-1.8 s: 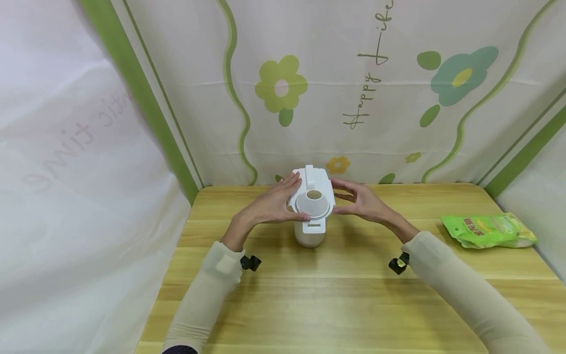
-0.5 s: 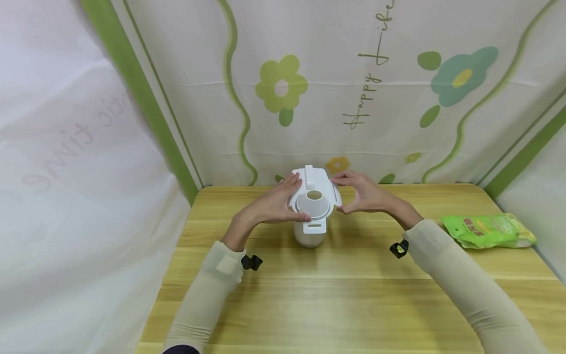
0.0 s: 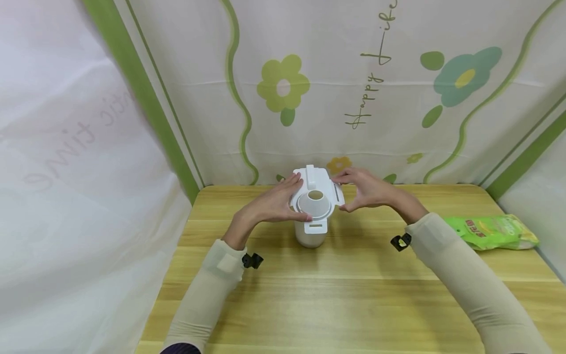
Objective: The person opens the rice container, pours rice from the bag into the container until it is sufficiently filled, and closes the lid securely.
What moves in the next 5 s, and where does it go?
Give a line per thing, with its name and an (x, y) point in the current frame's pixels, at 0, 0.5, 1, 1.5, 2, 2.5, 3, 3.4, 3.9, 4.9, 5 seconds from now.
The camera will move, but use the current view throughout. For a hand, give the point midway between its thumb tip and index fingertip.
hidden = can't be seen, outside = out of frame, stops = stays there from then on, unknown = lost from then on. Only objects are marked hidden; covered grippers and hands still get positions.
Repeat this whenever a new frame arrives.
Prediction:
white container lid with measuring cup: (315, 197) (315, 197) (314, 196) (315, 196) (315, 196) (314, 196) (314, 196) (314, 196) (306, 187) (247, 183) (243, 185)
left hand: (308, 197) (309, 198) (301, 174) (298, 166) (307, 173) (311, 174) (312, 174) (312, 173) (303, 162) (243, 161) (239, 164)
right hand: (337, 195) (336, 195) (336, 198) (336, 208) (327, 215) (323, 213) (318, 218) (318, 218) (318, 214) stops

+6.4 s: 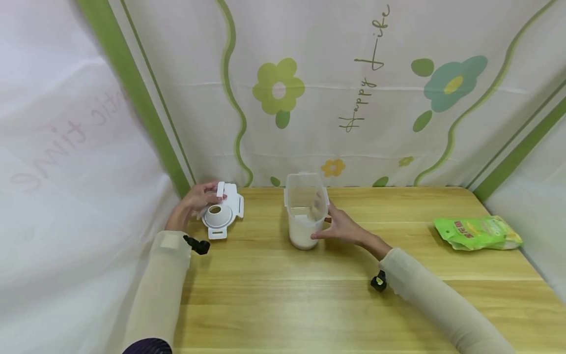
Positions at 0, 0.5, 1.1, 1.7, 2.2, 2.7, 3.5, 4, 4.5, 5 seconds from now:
left hand: (219, 191) (221, 195) (221, 198) (221, 197) (223, 187) (242, 177) (276, 181) (291, 188) (296, 195) (295, 196)
right hand: (315, 215) (315, 216) (315, 215) (314, 214) (316, 214) (327, 218) (353, 218) (367, 217) (386, 218) (410, 221)

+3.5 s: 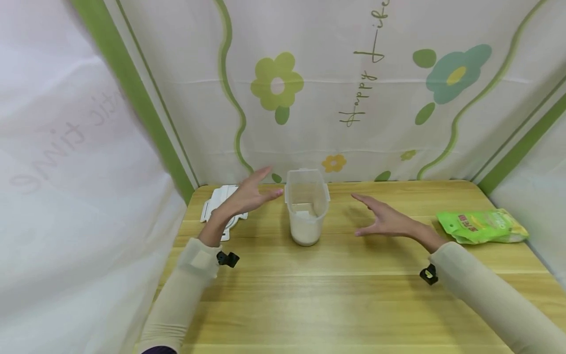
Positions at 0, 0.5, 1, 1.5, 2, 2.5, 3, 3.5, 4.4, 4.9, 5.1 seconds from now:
green rice bag: (482, 226) (482, 226) (482, 226) (482, 226) (482, 226) (482, 226) (482, 226) (482, 226) (468, 226) stops
left hand: (276, 178) (291, 185) (296, 192) stops
right hand: (354, 214) (369, 213) (388, 214) (412, 216) (437, 218) (459, 223) (478, 227) (484, 227) (472, 226) (476, 230) (478, 231)

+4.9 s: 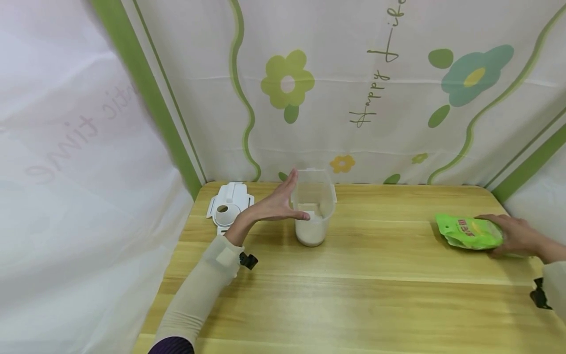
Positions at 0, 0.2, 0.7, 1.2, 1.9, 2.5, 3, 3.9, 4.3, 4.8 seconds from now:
green rice bag: (481, 234) (479, 234) (475, 233) (473, 232) (469, 226) (459, 217) (452, 212) (434, 203) (425, 199) (414, 196)
right hand: (489, 238) (490, 239) (486, 239) (484, 237) (479, 232) (469, 224) (462, 218) (443, 205) (434, 203) (422, 200)

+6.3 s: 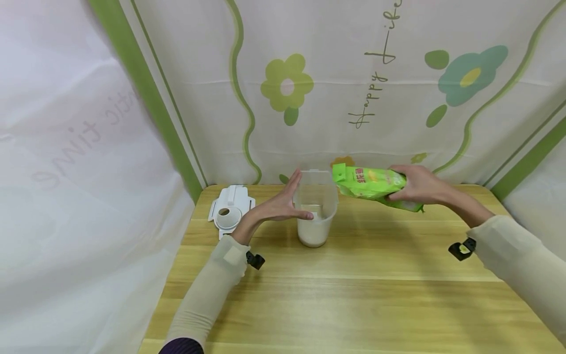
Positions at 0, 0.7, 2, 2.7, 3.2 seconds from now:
green rice bag: (378, 185) (367, 178) (348, 173) (345, 171) (343, 169)
right hand: (388, 189) (377, 182) (363, 175) (361, 171) (360, 169)

